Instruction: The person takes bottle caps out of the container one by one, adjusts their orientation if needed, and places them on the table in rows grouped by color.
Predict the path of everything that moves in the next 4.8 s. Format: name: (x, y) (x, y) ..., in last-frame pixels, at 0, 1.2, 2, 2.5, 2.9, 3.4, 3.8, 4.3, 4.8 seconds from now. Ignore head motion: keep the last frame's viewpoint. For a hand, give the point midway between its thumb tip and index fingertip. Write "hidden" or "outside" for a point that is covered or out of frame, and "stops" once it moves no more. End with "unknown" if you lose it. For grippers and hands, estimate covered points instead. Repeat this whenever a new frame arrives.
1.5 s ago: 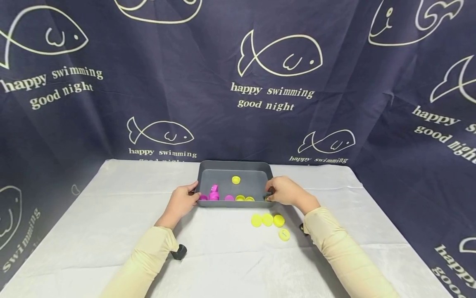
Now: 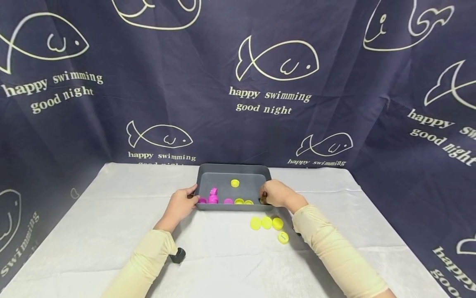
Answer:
yellow bottle cap: (263, 199) (262, 198) (271, 207) (271, 226) (269, 234) stops
right hand: (267, 201) (265, 201) (273, 210) (275, 229) (273, 237) stops

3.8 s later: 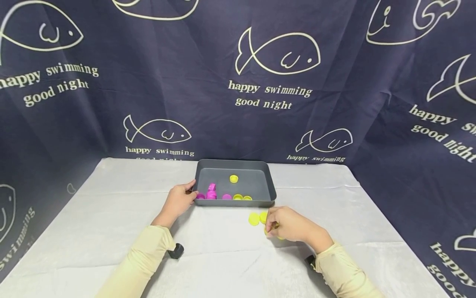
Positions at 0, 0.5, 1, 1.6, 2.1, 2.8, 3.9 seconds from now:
right hand: (273, 235) (272, 236) (272, 234) (268, 212) (258, 194) (254, 200) (252, 199)

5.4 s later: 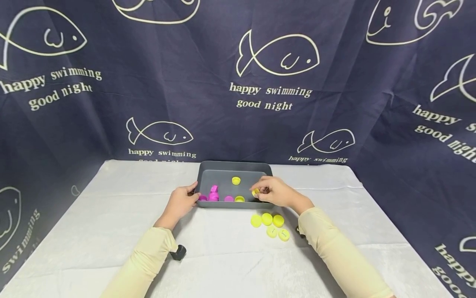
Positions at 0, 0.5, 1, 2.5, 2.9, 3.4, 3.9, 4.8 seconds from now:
yellow bottle cap: (256, 192) (263, 196) (262, 215) (259, 234) stops
right hand: (259, 193) (268, 200) (268, 220) (265, 238) (265, 238) (265, 233) (259, 214) (237, 179)

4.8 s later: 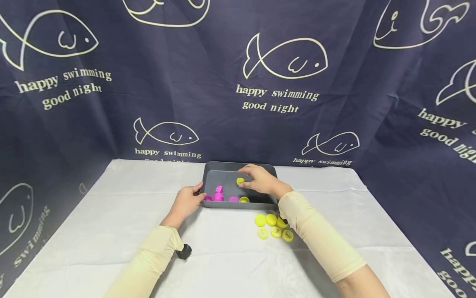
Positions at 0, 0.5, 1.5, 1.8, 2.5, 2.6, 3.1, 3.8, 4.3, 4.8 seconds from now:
yellow bottle cap: (240, 181) (240, 181) (240, 180) (240, 181) (241, 179) (243, 179) (247, 178) (254, 208) (252, 231) (251, 235)
right hand: (242, 179) (245, 180) (244, 184) (245, 184) (242, 180) (243, 181) (249, 181) (257, 213) (256, 236) (257, 240)

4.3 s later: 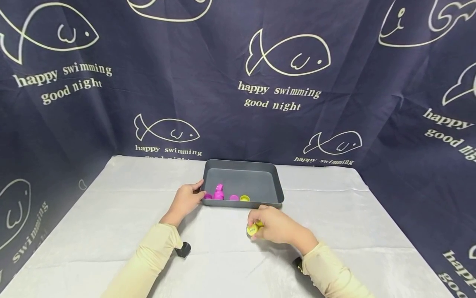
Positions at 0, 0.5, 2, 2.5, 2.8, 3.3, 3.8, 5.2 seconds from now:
right hand: (256, 236) (257, 240) (259, 199) (255, 190) (251, 194) (249, 197) (248, 200) (255, 199)

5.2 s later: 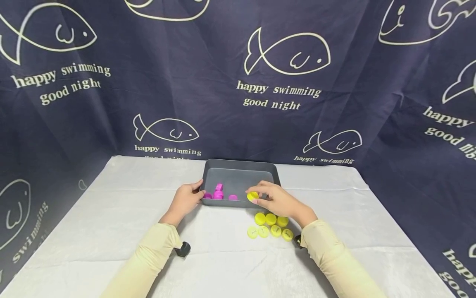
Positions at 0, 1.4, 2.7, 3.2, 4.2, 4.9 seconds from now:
yellow bottle cap: (252, 196) (250, 216) stops
right hand: (254, 198) (254, 221) (256, 221) (255, 220) (286, 187) (285, 193)

